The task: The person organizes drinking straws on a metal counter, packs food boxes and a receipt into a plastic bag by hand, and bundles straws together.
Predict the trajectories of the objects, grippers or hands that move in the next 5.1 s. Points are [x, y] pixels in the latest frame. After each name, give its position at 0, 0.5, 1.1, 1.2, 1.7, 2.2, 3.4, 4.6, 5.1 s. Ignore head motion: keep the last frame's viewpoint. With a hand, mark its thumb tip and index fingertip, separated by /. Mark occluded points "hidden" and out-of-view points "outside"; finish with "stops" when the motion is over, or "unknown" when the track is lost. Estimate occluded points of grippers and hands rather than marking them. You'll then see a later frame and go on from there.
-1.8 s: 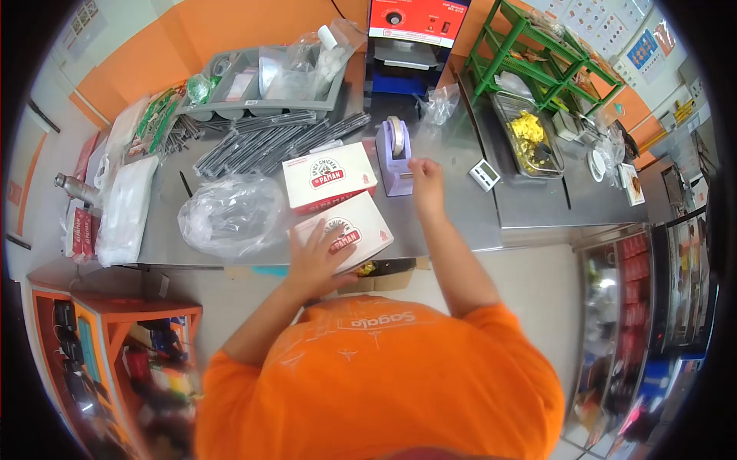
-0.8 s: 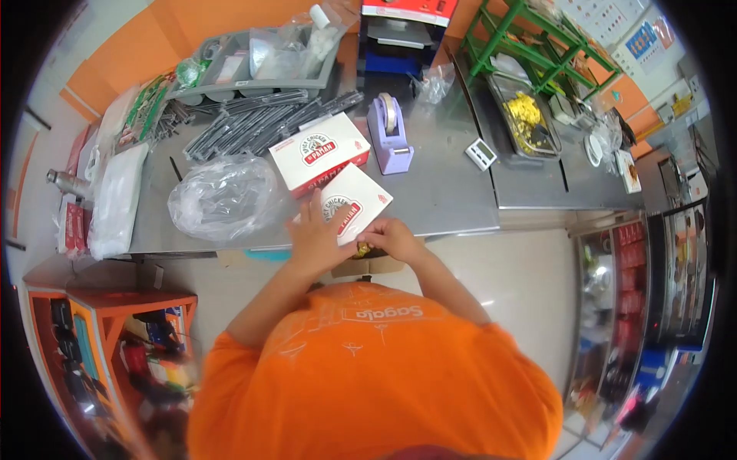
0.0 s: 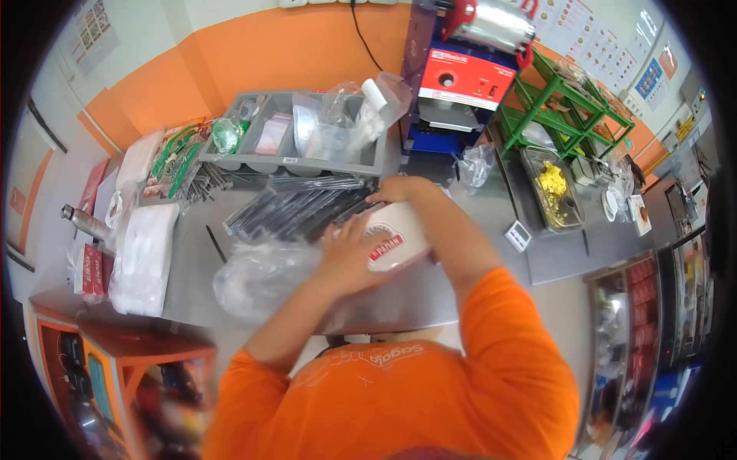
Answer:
white and red food box: [389, 238] [379, 240] [379, 240] [379, 240] [379, 240] [379, 240] [377, 244] [399, 248] [414, 278]
white and red food box: [388, 256] [388, 256] [388, 256] [388, 256] [388, 256] [388, 256] hidden [426, 273] hidden
white paper receipt: [368, 213] [338, 192] [366, 369] [376, 391] [381, 271] [363, 262] [346, 261] [389, 265] [387, 289]
left hand: [385, 277]/[385, 238] [330, 241]/[308, 204] [365, 370]/[344, 344] [376, 380]/[350, 356] [365, 267]/[342, 250] [363, 264]/[349, 240] [387, 274]/[362, 250] [375, 265]/[356, 249] [370, 291]/[353, 254]
right hand: [374, 204]/[386, 199] [356, 182]/[342, 169] [367, 338]/[352, 322] [368, 364]/[352, 360] [462, 240]/[458, 234] [458, 240]/[454, 247] [343, 238]/[348, 219] [436, 233]/[419, 236] [465, 282]/[452, 266]

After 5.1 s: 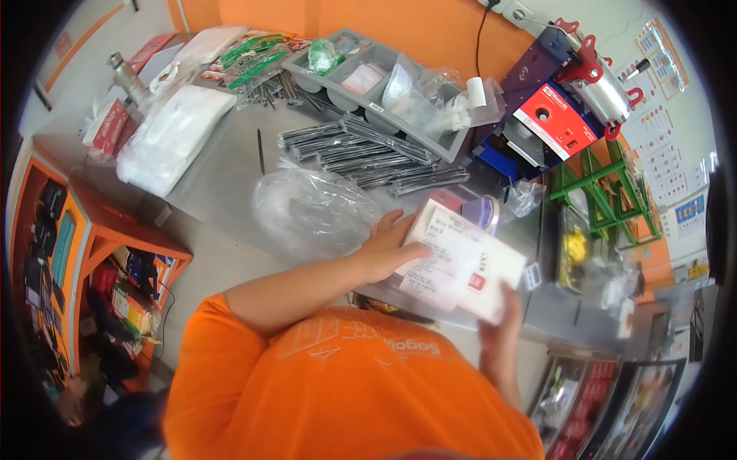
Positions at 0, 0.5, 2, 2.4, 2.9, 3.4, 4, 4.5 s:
white and red food box: [465, 261] [325, 216] [307, 220] [295, 227] [275, 208] [275, 208] [275, 208] [273, 218]
white and red food box: hidden hidden [331, 193] [313, 200] [320, 230] [320, 230] [320, 230] [300, 240]
white paper receipt: [442, 260] [298, 211] [286, 212] [273, 222] [246, 199] [246, 199] [246, 199] [250, 209]
clear plastic bag: [316, 213] [316, 213] [311, 201] [279, 212] [276, 215] [276, 215] [273, 216] [286, 219]
bunch of white cable ties: hidden hidden [294, 162] [294, 162] [291, 156] [452, 108] hidden hidden
left hand: [425, 255]/[416, 215] [285, 197]/[294, 188] [258, 213]/[258, 207] [233, 234]/[229, 222] [216, 217]/[210, 216] [216, 208]/[204, 188] [206, 193]/[203, 174] [228, 202]/[217, 189]
right hand: [505, 284]/[495, 267] [356, 227]/[367, 215] [327, 276]/[347, 223] [299, 267]/[325, 233] [305, 174]/[305, 168] [458, 126]/[458, 123] [441, 129]/[445, 125] [325, 232]/[329, 221]

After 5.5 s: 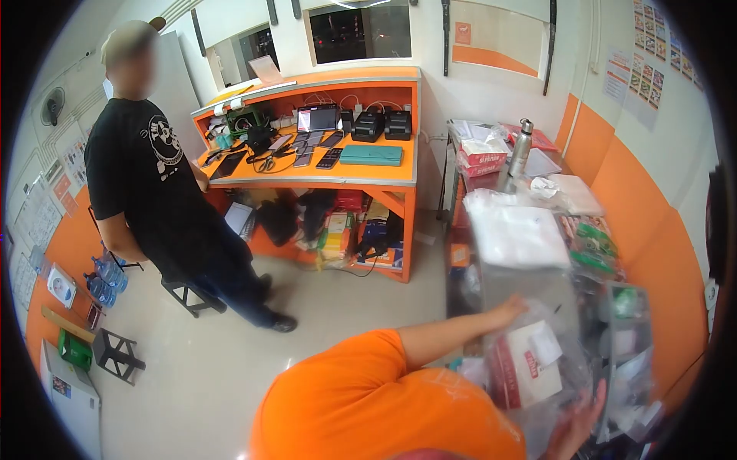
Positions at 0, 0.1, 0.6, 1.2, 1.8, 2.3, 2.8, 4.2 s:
white and red food box: [529, 362] [527, 362] [516, 374] [511, 379] [521, 378] [520, 377] [536, 362] [536, 365]
clear plastic bag: [536, 368] [534, 367] [530, 343] [528, 340] [524, 360] [526, 363] [526, 359] [542, 357]
left hand: [525, 308]/[524, 302] [529, 312]/[525, 300] [498, 297]/[506, 278] [533, 283]/[540, 286] [550, 307]/[554, 300] [545, 318]/[548, 308] [548, 313]/[558, 302] [574, 315]/[588, 290]
right hand: [585, 403]/[599, 382] [582, 402]/[606, 376] [514, 346]/[519, 338] [494, 360]/[505, 350] [521, 371]/[533, 342] [527, 376]/[535, 340] [526, 364]/[517, 352] [513, 320]/[508, 311]

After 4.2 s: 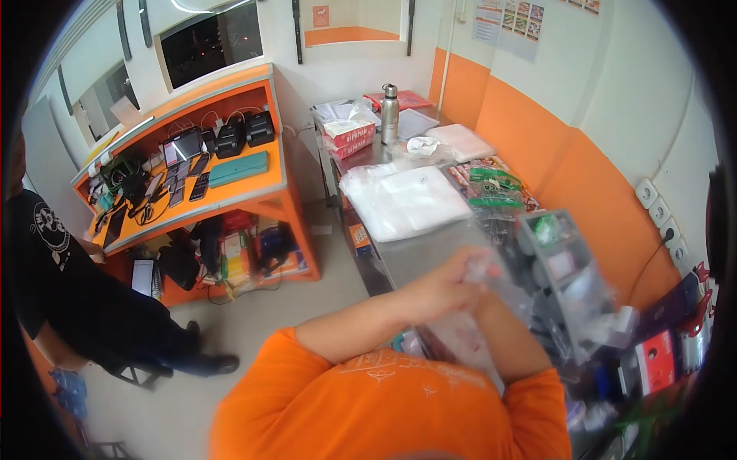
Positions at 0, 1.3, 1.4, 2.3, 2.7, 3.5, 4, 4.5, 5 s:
white and red food box: [463, 343] [504, 335] [497, 336] [477, 332] [478, 334] [472, 336] [474, 334] [473, 334] [487, 334]
white paper receipt: hidden [502, 315] [496, 314] [465, 318] [465, 322] [453, 335] [458, 330] [460, 329] [477, 330]
clear plastic bag: [472, 322] [506, 326] [495, 324] [465, 331] [463, 338] [459, 340] [456, 337] [473, 318] [488, 326]
left hand: [482, 287]/[492, 253] [464, 277]/[479, 252] [462, 283]/[478, 257] [442, 326]/[460, 296] [440, 334]/[457, 303] [429, 337]/[447, 306] [421, 336]/[440, 304] [482, 263]/[487, 247] [478, 282]/[481, 254]
right hand: [423, 298]/[415, 289] [571, 337]/[566, 324] [533, 335]/[529, 323] [468, 335]/[471, 318] [468, 341]/[469, 325] [462, 346]/[463, 328] [459, 360]/[456, 351] [480, 331]/[475, 322] [496, 304]/[492, 283]

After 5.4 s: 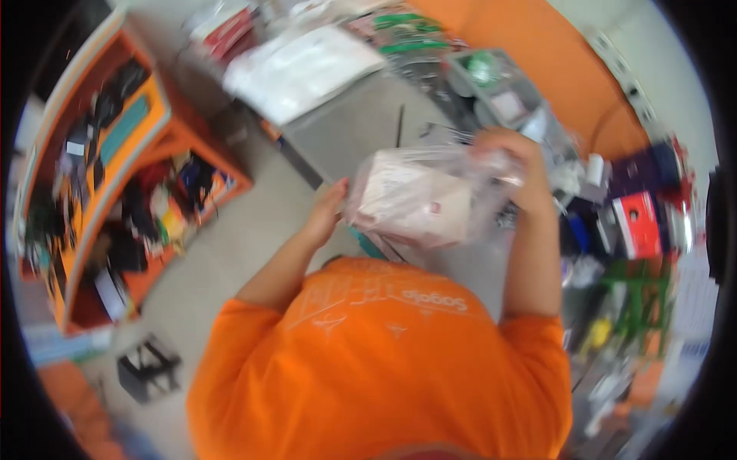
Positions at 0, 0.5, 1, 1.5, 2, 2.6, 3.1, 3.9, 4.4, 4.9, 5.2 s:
white and red food box: [415, 201] [395, 197] [440, 231] [469, 231] [467, 224] [480, 232] [496, 228] [453, 214] [451, 215] [445, 225] [444, 226]
white and red food box: hidden [357, 218] hidden hidden hidden hidden hidden [448, 252] [445, 252] [435, 255] [429, 257]
white paper receipt: [391, 190] [400, 189] [425, 238] hidden hidden hidden hidden hidden hidden hidden hidden
clear plastic bag: [426, 198] [409, 197] [441, 212] [461, 219] [431, 212] [415, 234] [451, 238] [434, 197] [442, 218] [451, 229] [455, 229]
left hand: [340, 187]/[345, 179] [358, 211]/[335, 181] [453, 216]/[457, 207] [468, 216]/[466, 197] [425, 243]/[450, 196] [452, 245]/[461, 208] [451, 228]/[449, 208] [448, 194]/[440, 187] [433, 212]/[457, 196] [434, 200]/[456, 186] [441, 204]/[442, 195]
right hand: [481, 179]/[477, 155] [477, 164]/[477, 167] [428, 150]/[432, 131] [429, 235]/[443, 197] [434, 238]/[453, 197] [393, 250]/[391, 209] [458, 260]/[472, 231] [581, 214]/[581, 211] [568, 208]/[567, 197] [454, 206]/[467, 174] [457, 204]/[464, 171]

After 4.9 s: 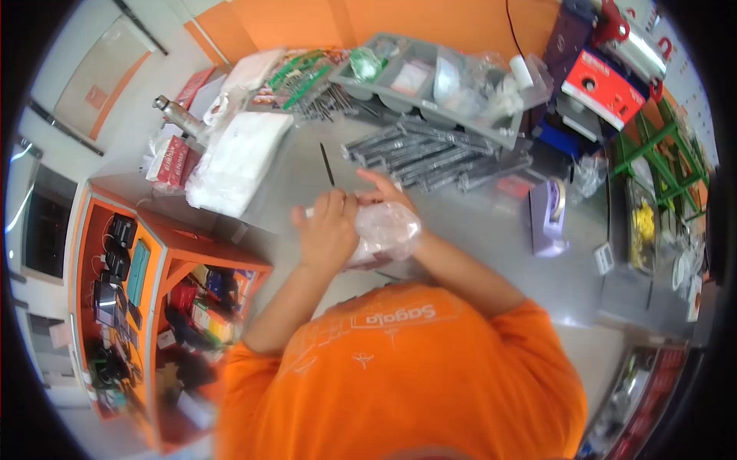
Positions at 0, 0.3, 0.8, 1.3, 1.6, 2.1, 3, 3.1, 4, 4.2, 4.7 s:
white and red food box: [366, 233] [371, 229] [364, 229] [397, 215] [396, 208] [393, 206] [394, 211] [394, 209] [228, 161] [227, 126] [236, 127]
white and red food box: [384, 256] [381, 257] [376, 258] hidden hidden hidden hidden hidden [233, 196] [229, 158] [241, 151]
white paper receipt: hidden hidden hidden hidden hidden hidden hidden hidden [205, 162] [204, 129] [225, 137]
clear plastic bag: [374, 233] [382, 226] [367, 212] [374, 218] [365, 235] [362, 233] [370, 235] [369, 224] [219, 157] [220, 125] [229, 123]
left hand: [343, 219]/[354, 196] [350, 219]/[349, 210] [364, 220]/[362, 210] [377, 225]/[379, 215] [381, 227]/[379, 222] [377, 228]/[381, 222] [379, 231]/[380, 226] [377, 231]/[375, 223] [193, 136]/[197, 140] [192, 111]/[197, 114] [199, 161]/[193, 156]
right hand: [365, 212]/[361, 178] [365, 209]/[358, 177] [385, 210]/[384, 185] [378, 241]/[376, 237] [392, 232]/[398, 227] [385, 231]/[401, 221] [402, 229]/[398, 227] [401, 224]/[397, 224] [400, 238]/[401, 238] [331, 214]/[334, 214] [303, 237]/[307, 234]

